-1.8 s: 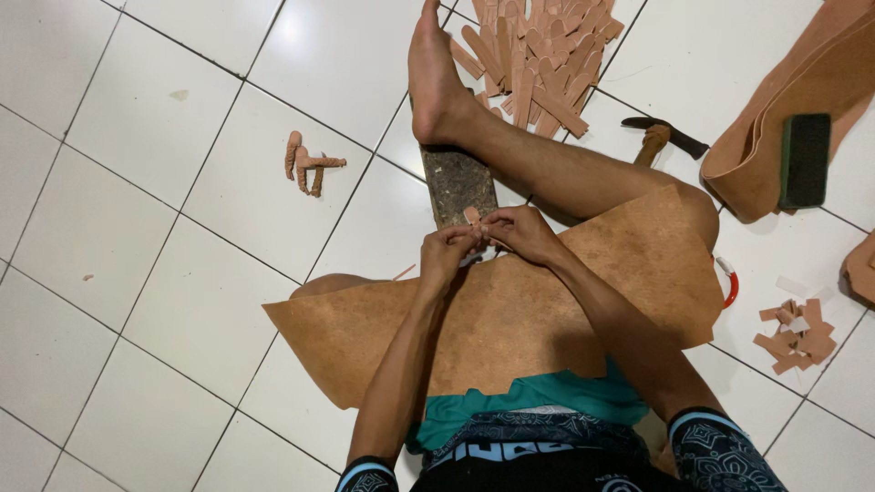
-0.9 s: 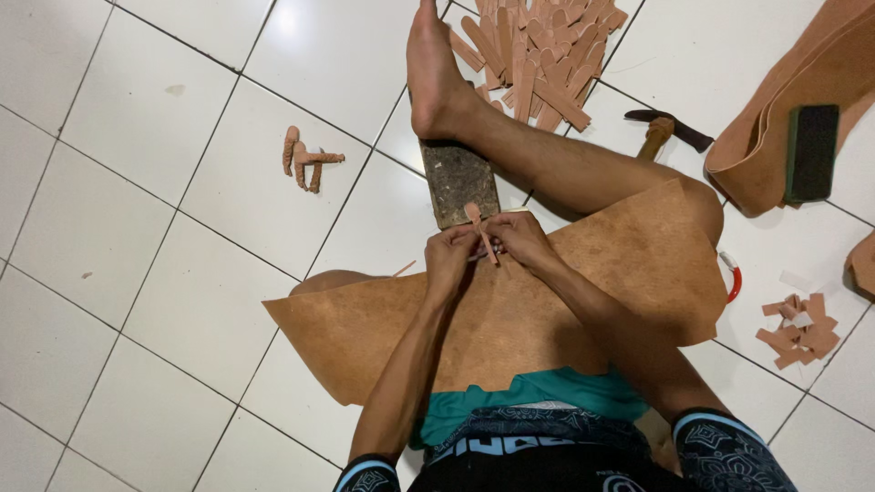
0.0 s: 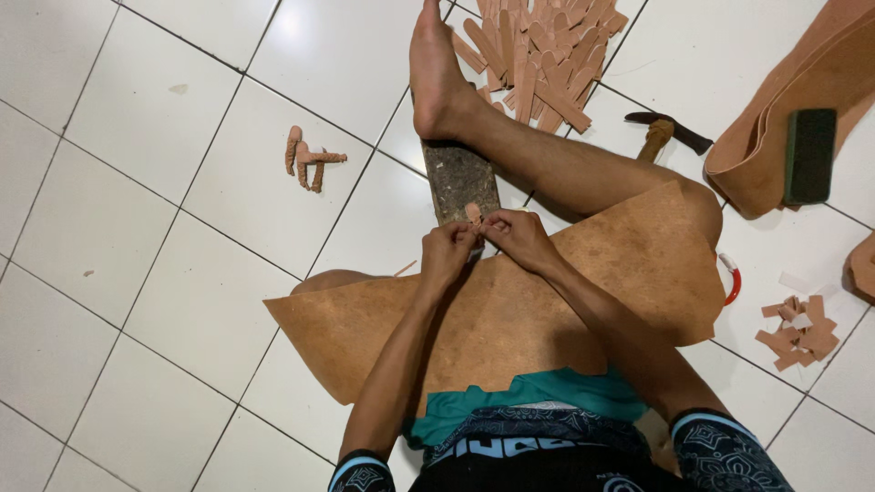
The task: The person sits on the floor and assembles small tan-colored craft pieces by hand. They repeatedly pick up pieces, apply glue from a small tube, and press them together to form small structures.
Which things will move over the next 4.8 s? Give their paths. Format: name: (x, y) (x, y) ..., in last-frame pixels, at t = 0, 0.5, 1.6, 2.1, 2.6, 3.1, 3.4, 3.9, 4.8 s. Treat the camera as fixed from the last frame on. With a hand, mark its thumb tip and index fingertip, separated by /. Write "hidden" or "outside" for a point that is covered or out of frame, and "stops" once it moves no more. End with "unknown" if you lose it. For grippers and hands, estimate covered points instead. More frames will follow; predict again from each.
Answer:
right hand: (483, 229)/(487, 227) (484, 229)/(484, 231) (484, 228)/(485, 226) (488, 231)/(484, 234) (485, 231)/(485, 227) (481, 235)/(489, 233) (484, 237)/(484, 237) (485, 235)/(486, 234) (482, 231)/(485, 247)

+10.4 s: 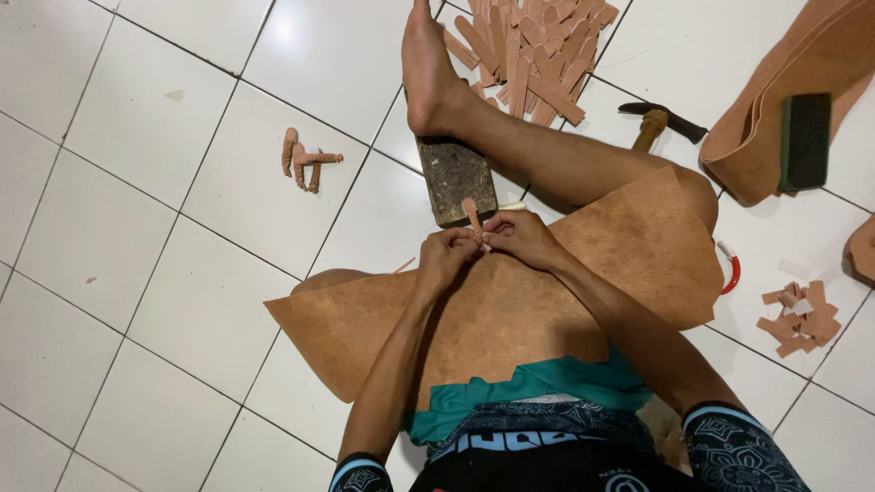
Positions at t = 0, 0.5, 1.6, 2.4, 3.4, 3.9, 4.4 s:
right hand: (484, 237)/(484, 232) (482, 236)/(484, 251) (485, 243)/(490, 239) (487, 242)/(488, 243) (485, 242)/(483, 253) (484, 241)/(480, 238) (492, 234)/(485, 236)

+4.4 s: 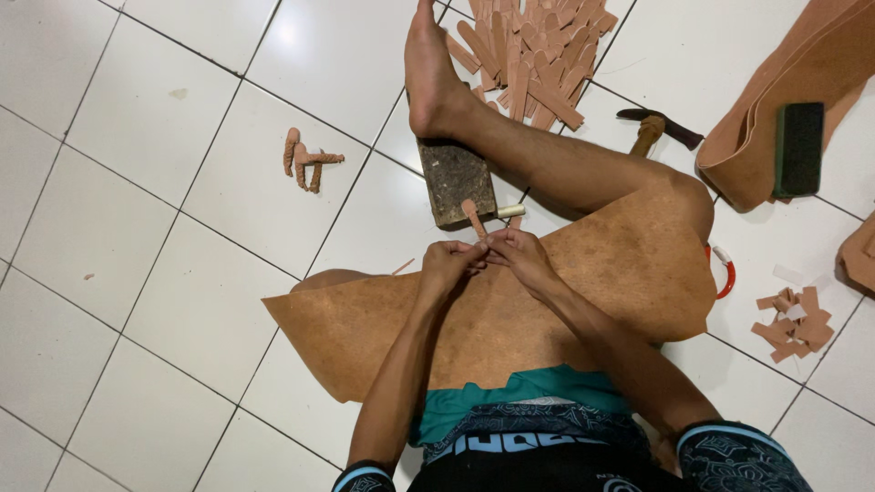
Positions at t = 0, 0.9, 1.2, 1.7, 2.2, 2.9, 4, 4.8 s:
tan braided leather piece: (477, 224) (488, 248) (491, 311) (453, 292) (519, 251) (501, 246) (464, 221) (545, 303)
small white glue tube: (510, 212) (510, 212) (510, 212) (505, 199) (535, 193) (541, 216) (564, 281) (557, 235)
left hand: (484, 244)/(480, 256) (487, 250)/(485, 243) (492, 317)/(490, 315) (467, 292)/(467, 287) (534, 256)/(541, 248) (505, 254)/(510, 241) (457, 215)/(469, 212) (567, 301)/(564, 295)
right hand: (491, 237)/(484, 240) (494, 253)/(503, 243) (502, 316)/(510, 304) (505, 208)/(507, 200) (545, 181)/(524, 172) (513, 226)/(514, 218) (537, 273)/(538, 261) (534, 233)/(529, 218)

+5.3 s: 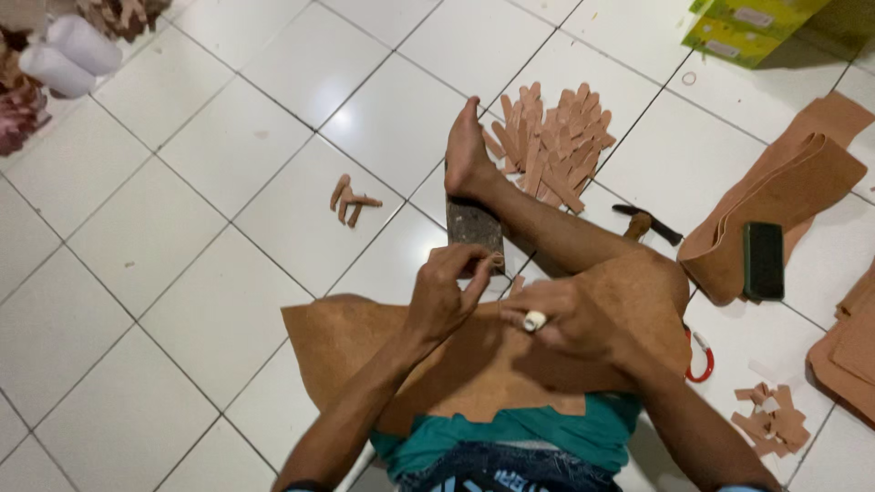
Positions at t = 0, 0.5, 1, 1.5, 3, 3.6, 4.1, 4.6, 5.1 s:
tan braided leather piece: (489, 261) (493, 273) (475, 278) (483, 274) (461, 282) (409, 276) (462, 282) (408, 249) (368, 251)
small white glue tube: (533, 321) (535, 278) (526, 274) (503, 285) (520, 326) (522, 352) (502, 285) (519, 289) (531, 283)
left hand: (498, 266)/(500, 260) (491, 284)/(487, 275) (480, 292)/(456, 241) (485, 282)/(477, 235) (474, 274)/(467, 268) (403, 269)/(389, 257) (436, 278)/(442, 275) (393, 268)/(387, 255) (382, 358)/(391, 345)
right hand: (513, 304)/(504, 293) (508, 281)/(503, 270) (525, 261)/(516, 258) (510, 297)/(502, 268) (498, 338)/(492, 334) (490, 344)/(481, 347) (479, 288)/(479, 286) (498, 288)/(495, 281) (525, 287)/(529, 281)

